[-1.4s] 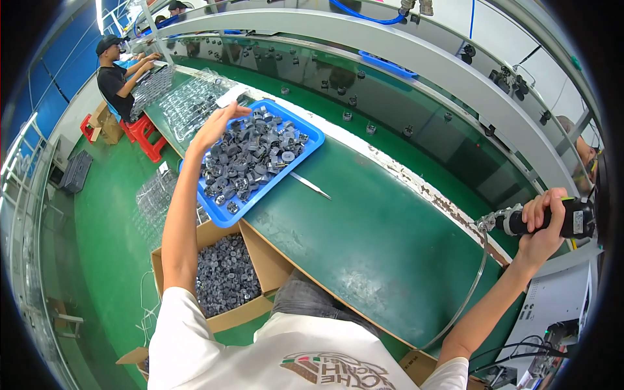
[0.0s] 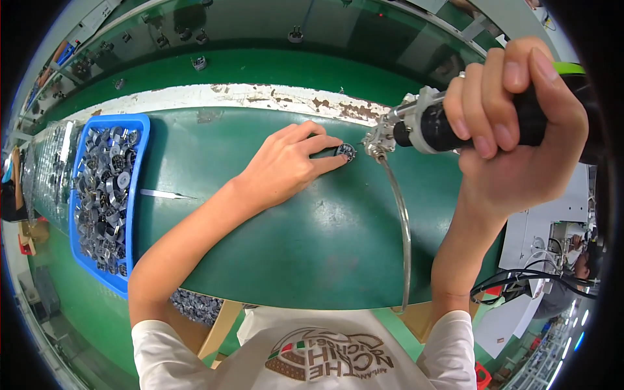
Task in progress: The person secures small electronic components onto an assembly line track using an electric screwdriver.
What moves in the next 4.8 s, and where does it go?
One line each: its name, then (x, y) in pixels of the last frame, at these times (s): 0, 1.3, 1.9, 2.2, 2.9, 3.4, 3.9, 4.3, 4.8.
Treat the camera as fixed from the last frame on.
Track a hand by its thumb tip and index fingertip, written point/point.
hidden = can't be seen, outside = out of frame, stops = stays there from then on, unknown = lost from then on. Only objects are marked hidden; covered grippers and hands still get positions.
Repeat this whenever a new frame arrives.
black electric screwdriver: (487, 119) (430, 109) (426, 83) (476, 106) (442, 106) (436, 103) (431, 98) (428, 88) (513, 124)
small round electronic component: (345, 152) (345, 153) (344, 152) (347, 152) (338, 141) (339, 142) (339, 142) (336, 141) (335, 187)
left hand: (322, 165)/(338, 156) (331, 167)/(340, 159) (336, 166)/(344, 157) (338, 163)/(344, 156) (333, 154)/(334, 146) (334, 153)/(333, 146) (335, 153)/(333, 147) (333, 153)/(329, 147) (322, 88)/(308, 89)
right hand: (552, 66)/(523, 79) (489, 41)/(452, 63) (445, 7)/(444, 59) (559, 65)/(538, 81) (498, 37)/(467, 66) (484, 33)/(460, 65) (469, 27)/(452, 62) (458, 21)/(453, 66) unknown

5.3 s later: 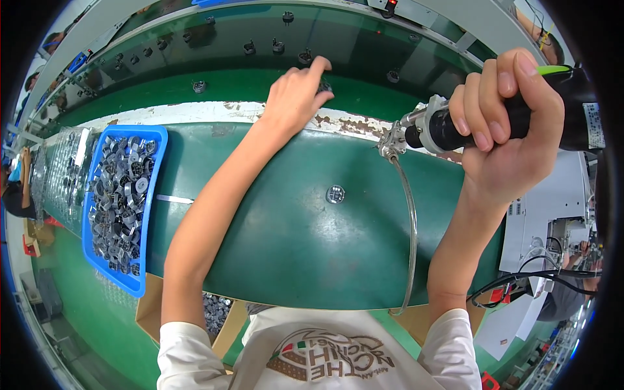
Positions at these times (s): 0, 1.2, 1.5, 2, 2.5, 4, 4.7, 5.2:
black electric screwdriver: (483, 121) (414, 107) (413, 105) (410, 102) (409, 91) (412, 98) (420, 85) (483, 118)
small round electronic component: (324, 89) (340, 156) (339, 157) (339, 158) (342, 157) (338, 148) (339, 147) (346, 173)
left hand: (331, 96)/(323, 72) (335, 170)/(341, 162) (334, 171)/(339, 162) (335, 171)/(340, 162) (335, 171)/(342, 163) (335, 159)/(333, 151) (332, 159)/(330, 151) (339, 161)/(336, 140)
right hand: (537, 69)/(515, 95) (447, 46)/(424, 75) unknown

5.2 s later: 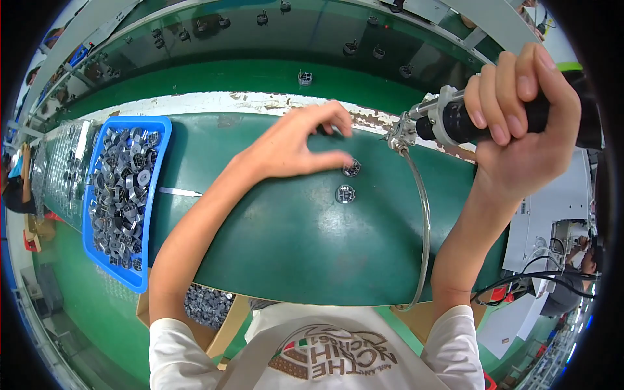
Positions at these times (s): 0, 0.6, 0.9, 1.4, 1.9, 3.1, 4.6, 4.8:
black electric screwdriver: (497, 115) (499, 109) (493, 111) (481, 103) (451, 97) (420, 82) (426, 100) (425, 98)
small round electronic component: (351, 167) (355, 182) stops
small round electronic component: (305, 78) (328, 94) (348, 149) (349, 151) (356, 152) (354, 151) (353, 144) (352, 144)
left hand: (344, 154)/(341, 133) (332, 103)/(328, 75) (343, 158)/(361, 128) (344, 161)/(351, 136) (345, 165)/(351, 157) (348, 164)/(352, 155) (346, 155)/(346, 147) (346, 155)/(345, 147)
right hand: (549, 62)/(530, 88) (548, 56)/(521, 68) (543, 54)/(526, 90) (534, 52)/(505, 57) (490, 39)/(464, 60) (424, 4)/(410, 46) (452, 24)/(428, 58) (443, 21)/(423, 62)

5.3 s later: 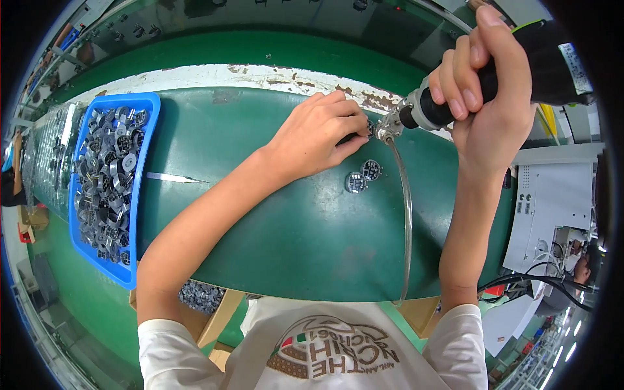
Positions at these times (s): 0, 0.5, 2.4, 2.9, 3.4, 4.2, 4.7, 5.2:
black electric screwdriver: (473, 86) (536, 128) (552, 131) (539, 134) (495, 109) (467, 97) (458, 86) (500, 104)
small round electronic component: (370, 129) (369, 128) (359, 162) stops
small round electronic component: hidden outside outside (375, 122) (370, 135) (366, 137) (363, 137) (357, 126)
left hand: (361, 140)/(362, 128) (358, 138)/(357, 133) (310, 6)/(306, 3) (363, 130)/(364, 116) (358, 146)/(362, 125) (361, 148)/(358, 128) (359, 148)/(361, 127) (358, 138)/(349, 121)

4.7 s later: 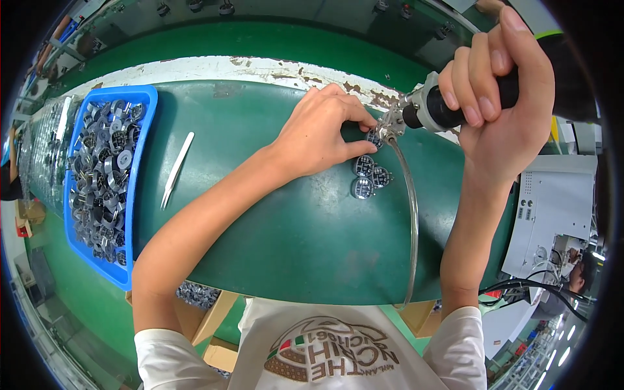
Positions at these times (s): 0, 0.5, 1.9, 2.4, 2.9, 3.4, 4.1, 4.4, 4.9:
black electric screwdriver: (480, 95) (519, 117) (486, 93) (575, 166) (590, 177) (588, 178) (581, 163) (579, 162) (539, 135)
small round electronic component: (363, 187) (363, 187) (363, 187) (363, 187) (372, 194) (197, 173) hidden hidden hidden
small round electronic component: (379, 176) (379, 176) (379, 176) (379, 176) (380, 188) (200, 166) hidden hidden hidden
small round electronic component: (374, 139) (364, 125) (366, 125) (365, 126) hidden hidden hidden hidden hidden
small round electronic component: hidden hidden outside outside outside outside outside (346, 17) (393, 131)
left hand: (365, 148)/(367, 126) (364, 138)/(355, 120) (365, 137)/(352, 119) (378, 142)/(374, 111) (380, 191)/(374, 171) (226, 147)/(206, 145) (285, 22)/(280, 17) (332, 30)/(329, 25) (378, 144)/(371, 133)

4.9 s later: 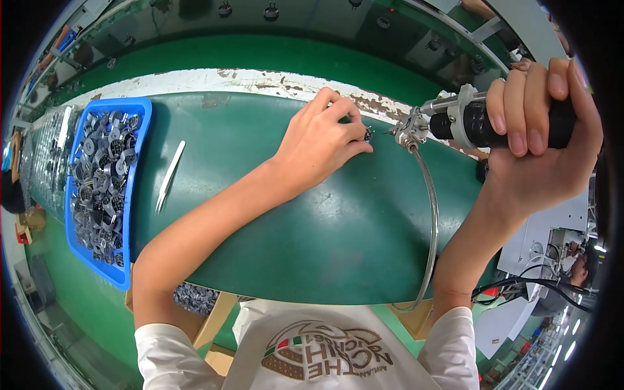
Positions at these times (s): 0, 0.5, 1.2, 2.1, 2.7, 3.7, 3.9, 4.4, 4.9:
black electric screwdriver: (512, 123) (472, 109) (447, 86) (462, 106) (449, 95) (544, 130) (537, 127) (523, 118) (473, 95)
small round electronic component: (366, 134) (361, 137) (361, 136) (357, 133) (354, 131) (328, 166) stops
small round electronic component: (271, 12) (271, 12) (271, 12) (271, 12) (271, 12) (271, 12) (354, 27) (378, 134) (368, 137)
left hand: (362, 148)/(354, 138) (350, 153)/(357, 144) (352, 153)/(358, 144) unknown
right hand: (577, 87)/(560, 100) (543, 61)/(517, 76) (517, 40)/(487, 56) (521, 47)/(494, 64) (486, 12)/(471, 62) unknown

